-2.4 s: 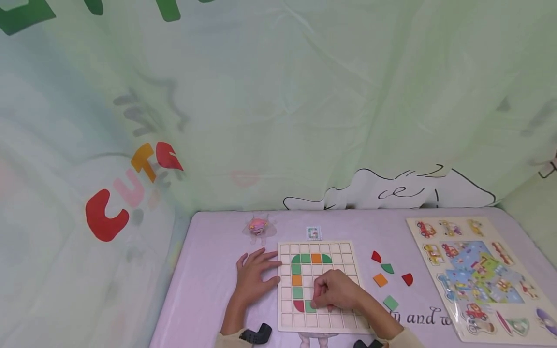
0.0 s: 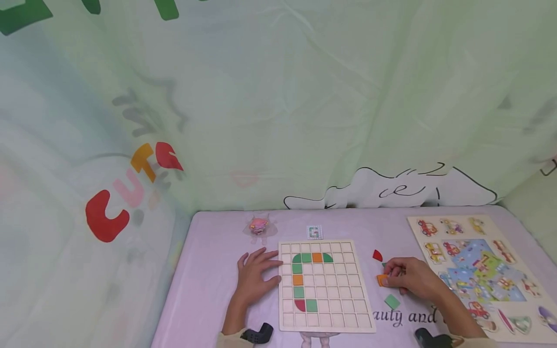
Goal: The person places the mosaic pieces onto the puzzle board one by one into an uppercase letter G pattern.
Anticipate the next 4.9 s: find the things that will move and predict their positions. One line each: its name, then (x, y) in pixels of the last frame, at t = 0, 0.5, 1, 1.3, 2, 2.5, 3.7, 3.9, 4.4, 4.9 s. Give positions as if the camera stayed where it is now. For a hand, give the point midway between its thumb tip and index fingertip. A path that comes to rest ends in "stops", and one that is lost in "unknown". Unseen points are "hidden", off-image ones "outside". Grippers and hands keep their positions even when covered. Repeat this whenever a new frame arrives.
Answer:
orange square tile: (383, 279) (379, 275) (353, 280) (340, 286) (323, 300) (323, 304) stops
right hand: (396, 278) (391, 275) (365, 278) (352, 284) (336, 297) (337, 301) (338, 303) (340, 301) (370, 286) (397, 283)

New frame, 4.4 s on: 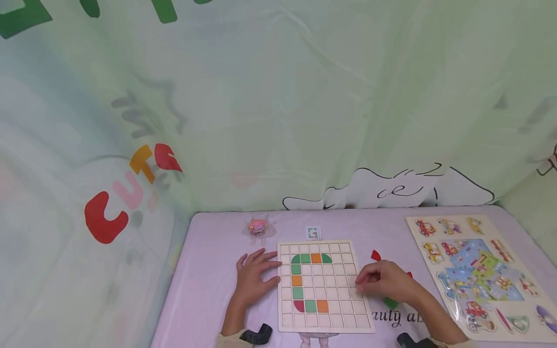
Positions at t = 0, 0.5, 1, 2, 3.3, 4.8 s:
dark green quarter-circle tile: (386, 266) (386, 266) (385, 266) (385, 266) (347, 295) (333, 306)
right hand: (369, 286) (395, 283) (400, 267) (396, 268) (357, 292) (346, 304)

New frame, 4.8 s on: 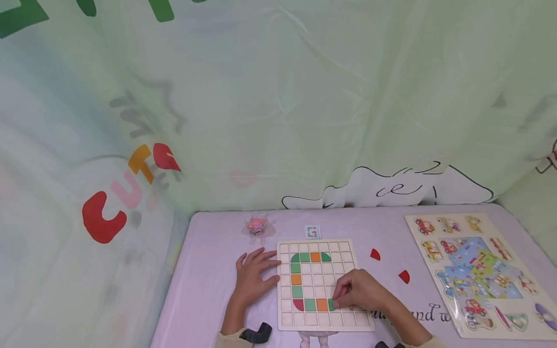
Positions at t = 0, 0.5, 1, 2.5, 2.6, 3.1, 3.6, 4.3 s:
light green square tile: hidden hidden hidden (384, 295) (382, 292) (382, 289) (383, 287) (366, 280)
right hand: (346, 303) (346, 302) (347, 301) (394, 291) (393, 289) (394, 290) (394, 288) (377, 277)

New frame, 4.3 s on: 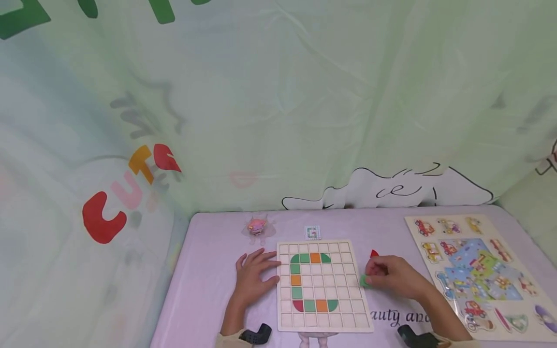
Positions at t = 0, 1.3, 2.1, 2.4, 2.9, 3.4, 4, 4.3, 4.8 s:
light green square tile: (366, 281) (331, 289) stops
right hand: (377, 278) (342, 283) (343, 288) (343, 288) (344, 289) (344, 289) (357, 286) (387, 281) (419, 273)

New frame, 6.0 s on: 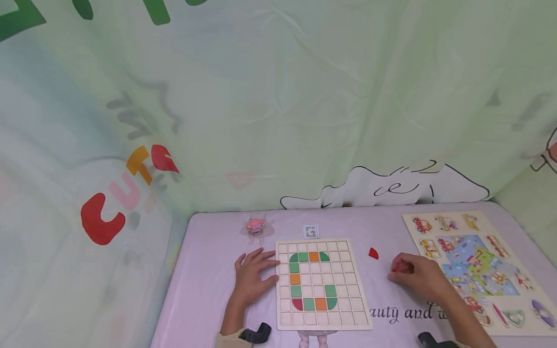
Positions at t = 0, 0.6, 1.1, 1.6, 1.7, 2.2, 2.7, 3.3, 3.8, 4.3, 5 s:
red quarter-circle tile: (398, 267) (360, 270) (340, 274) (328, 277) stops
right hand: (402, 273) (371, 270) (351, 274) (340, 275) (340, 275) (340, 275) (340, 276) (339, 276) (339, 277) (339, 276) (357, 262)

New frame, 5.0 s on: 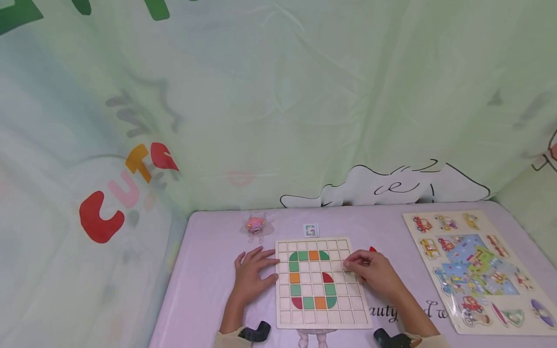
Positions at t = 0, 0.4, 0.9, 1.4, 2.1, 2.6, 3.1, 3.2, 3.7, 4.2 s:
red quarter-circle tile: (372, 249) (370, 251) (373, 249) (373, 252) (371, 255) (350, 260) (332, 265) (329, 266) (318, 275) (317, 279)
right hand: (357, 261) (382, 248) (384, 250) (384, 253) (379, 253) (357, 262) (340, 267) (337, 267) (330, 269) (331, 273)

